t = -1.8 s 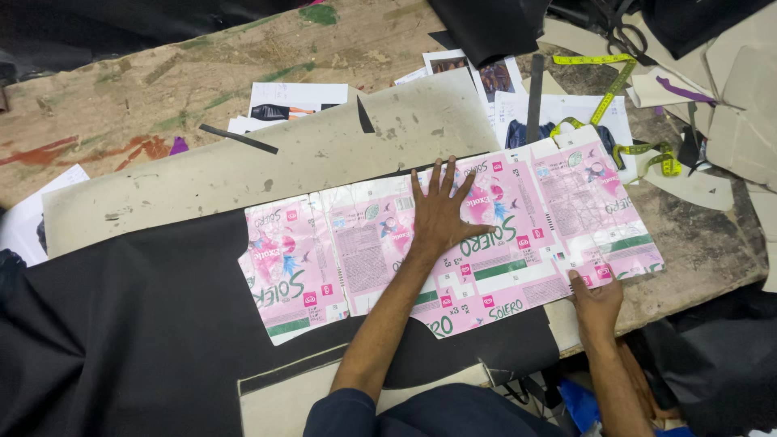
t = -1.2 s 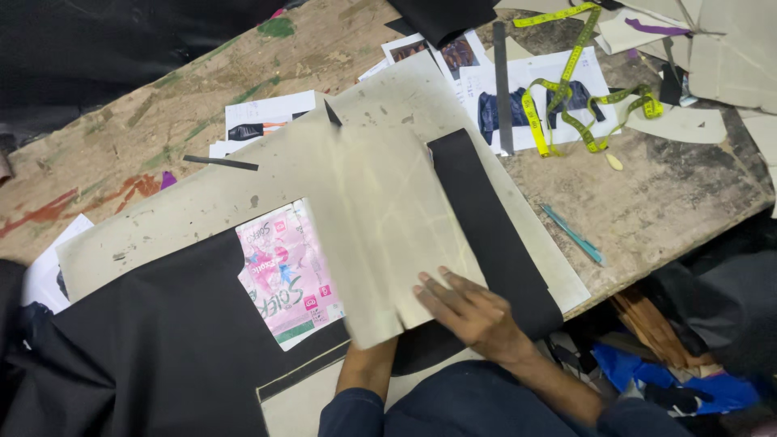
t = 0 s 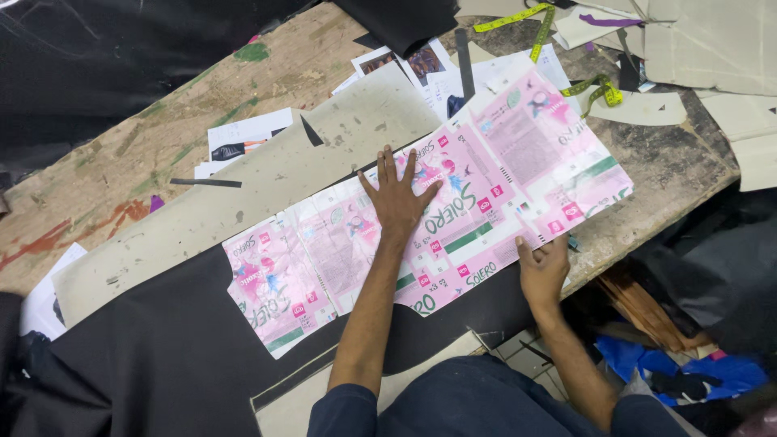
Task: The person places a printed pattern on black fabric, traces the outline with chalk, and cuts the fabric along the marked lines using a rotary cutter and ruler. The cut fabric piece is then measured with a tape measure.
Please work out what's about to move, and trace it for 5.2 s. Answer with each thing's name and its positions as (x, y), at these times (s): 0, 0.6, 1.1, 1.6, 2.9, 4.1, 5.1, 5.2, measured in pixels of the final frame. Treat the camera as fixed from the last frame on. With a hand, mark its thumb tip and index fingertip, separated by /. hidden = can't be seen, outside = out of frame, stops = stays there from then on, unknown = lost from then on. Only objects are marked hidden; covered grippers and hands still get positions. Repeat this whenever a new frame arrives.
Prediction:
pink Solero-printed cardboard pattern: (431, 221) (414, 230) (418, 238) (418, 239) (422, 239) (422, 248) (425, 241) (421, 236)
pale yellow tailor's chalk: (584, 154) (584, 154) (584, 154) (584, 154) (584, 154) (481, 156) (396, 169) (380, 176)
left hand: (441, 183)/(411, 150) (418, 188)/(409, 158) (328, 257)/(273, 235) (237, 258)/(235, 263) (360, 227)/(301, 219) (358, 232)/(288, 236) (357, 225)/(274, 245) (355, 226)/(273, 246)
right hand: (522, 240)/(546, 219) (424, 235)/(419, 202) (406, 202)/(400, 167) (407, 205)/(402, 170) (406, 205)/(395, 174) (490, 160)/(487, 153) (406, 167)/(401, 161) (390, 175)/(385, 170)

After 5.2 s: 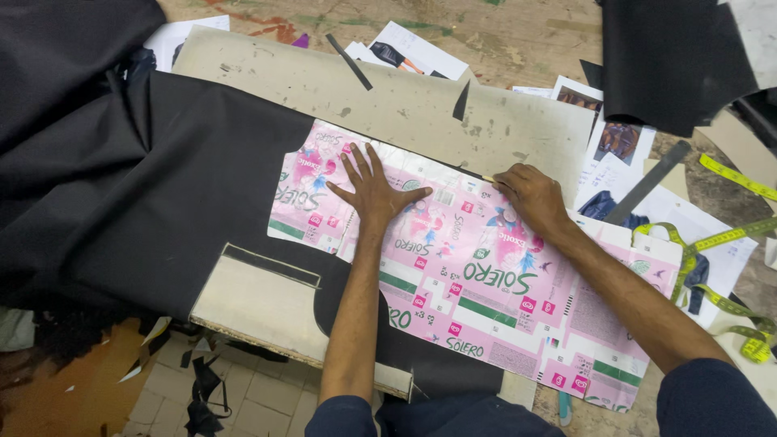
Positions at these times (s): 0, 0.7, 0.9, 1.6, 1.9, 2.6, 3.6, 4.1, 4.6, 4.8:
pink Solero-printed cardboard pattern: (467, 252) (463, 254) (456, 254) (452, 258) (450, 255) (465, 264) (432, 231) (410, 206) (408, 201) (406, 200)
pale yellow tailor's chalk: (489, 178) (421, 158) (394, 150) hidden hidden (471, 280) (338, 181) (281, 138) stops
left hand: (431, 194)/(364, 147) (425, 194)/(358, 145) (425, 197)/(356, 148) (412, 191)/(356, 148) (406, 186)/(361, 146) (422, 203)/(356, 160) (366, 178)/(352, 132) (367, 183)/(352, 131) stops
right hand: (497, 187)/(498, 179) (426, 165)/(427, 159) (398, 155)/(401, 149) (330, 125)/(333, 122) (310, 117)/(315, 114) (473, 283)/(475, 271) (286, 144)/(283, 134) (296, 145)/(290, 140) (336, 114)/(316, 105) (330, 95)/(316, 85)

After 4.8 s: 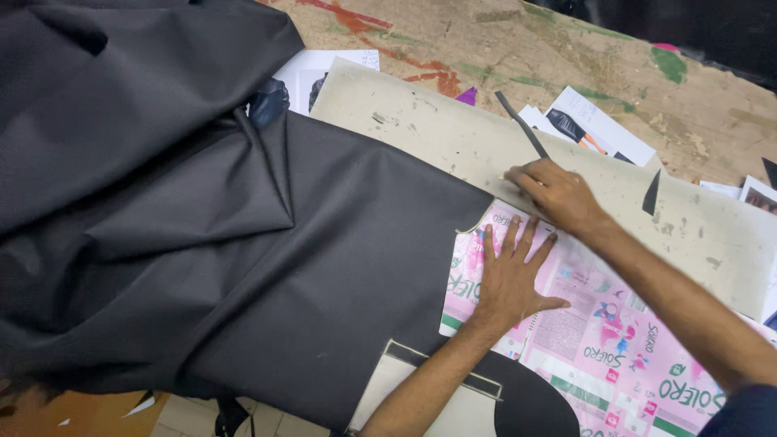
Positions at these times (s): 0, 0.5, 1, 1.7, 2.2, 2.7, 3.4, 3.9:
pink Solero-printed cardboard pattern: (653, 350) (660, 352) (662, 357) (647, 366) (654, 381) (663, 386) (664, 383) (657, 380)
pale yellow tailor's chalk: (462, 225) (465, 223) (463, 229) (678, 293) (673, 302) (675, 306) (674, 304) outside
left hand: (571, 304)/(552, 232) (574, 289)/(554, 234) (570, 287)/(553, 237) (568, 298)/(559, 237) (570, 314)/(567, 238) (571, 318)/(570, 241) (574, 317)/(572, 241) (567, 314)/(568, 246)
right hand: (528, 188)/(513, 174) (467, 230)/(468, 218) (459, 240)/(464, 234) (681, 291)/(689, 290) (672, 300)/(676, 295) (675, 302)/(679, 298) (674, 302)/(681, 298) outside

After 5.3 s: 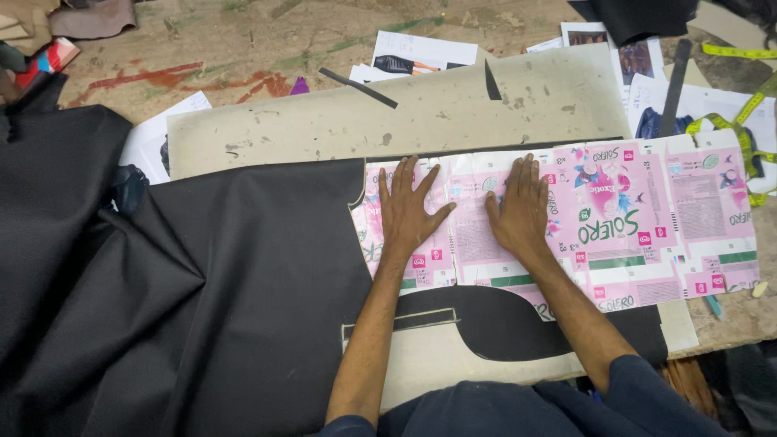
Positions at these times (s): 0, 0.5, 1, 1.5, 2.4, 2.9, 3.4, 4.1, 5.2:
pink Solero-printed cardboard pattern: (556, 228) (561, 239) (559, 241) (572, 250) (573, 248) (577, 254) stops
left hand: (456, 207)/(435, 166) (379, 193)/(396, 173) (368, 187)/(384, 173) (390, 218)/(383, 186) (392, 254)/(366, 220) (391, 261)/(363, 225) (396, 262)/(362, 220) (397, 267)/(372, 226) (397, 269)/(373, 232)
right hand: (487, 195)/(521, 158) (428, 207)/(456, 161) (369, 224)/(396, 176) (430, 265)/(428, 230) (529, 232)/(516, 171) (535, 240)/(520, 177) (537, 242)/(519, 177) stops

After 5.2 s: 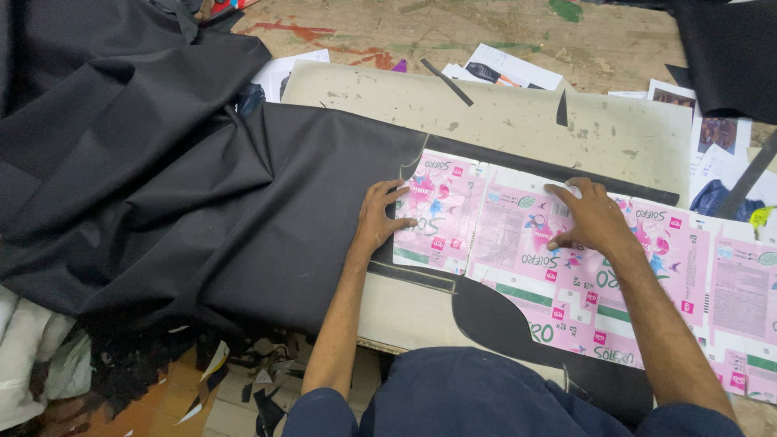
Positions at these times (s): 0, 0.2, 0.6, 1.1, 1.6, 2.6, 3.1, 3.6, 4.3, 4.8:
pink Solero-printed cardboard pattern: (585, 267) (586, 270) (584, 270) (573, 255) (563, 254) (574, 264) (578, 269) stops
pale yellow tailor's chalk: outside outside outside outside outside (645, 321) (624, 313) (635, 320) stops
left hand: (416, 229)/(407, 191) (416, 229)/(409, 190) (415, 230)/(425, 204) (466, 238)/(441, 181) (466, 237)/(438, 177) (469, 240)/(438, 183) (417, 226)/(389, 198) (417, 231)/(393, 201) stops
right hand: (551, 254)/(550, 190) (552, 255)/(550, 190) (549, 253)/(547, 190) (536, 249)/(545, 218) (657, 304)/(677, 284) (642, 324)/(648, 323) (621, 314)/(627, 313) (630, 319)/(635, 319) stops

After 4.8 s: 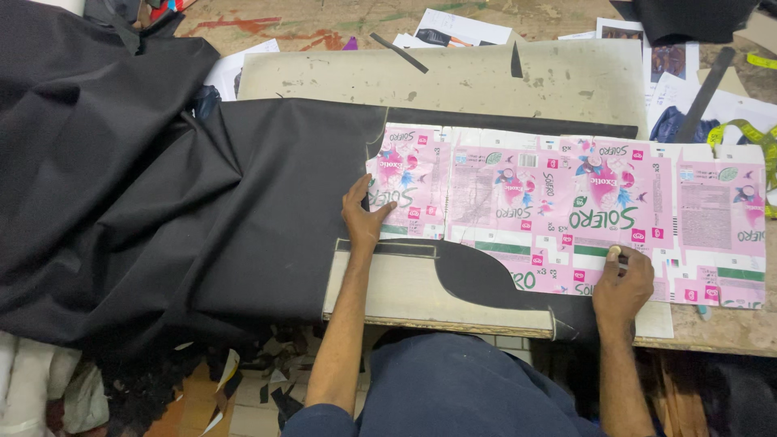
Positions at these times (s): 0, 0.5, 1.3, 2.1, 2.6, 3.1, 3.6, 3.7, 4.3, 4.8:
pink Solero-printed cardboard pattern: (561, 216) (553, 210) (534, 199) (517, 195) (522, 196) (517, 193) (506, 188) (510, 187) stops
pale yellow tailor's chalk: (614, 252) (566, 256) (362, 222) (336, 172) (340, 216) (402, 229) (375, 233) (380, 231) (480, 249) (477, 249)
left hand: (396, 207)/(370, 177) (393, 207)/(375, 175) (383, 158)/(387, 155) (375, 159)/(385, 144) (383, 150)/(387, 145) (381, 156)/(389, 150) (389, 195)/(393, 165) (390, 196)/(391, 163) (382, 192)/(370, 149) (381, 194)/(371, 150)
right hand: (612, 252)/(617, 253) (568, 257)/(573, 251) (375, 236)/(378, 218) (351, 186)/(357, 183) (356, 233)/(361, 226) (419, 244)/(426, 237) (394, 250)/(396, 239) (402, 247)/(403, 239) (495, 256)/(504, 253) (493, 256)/(500, 253)

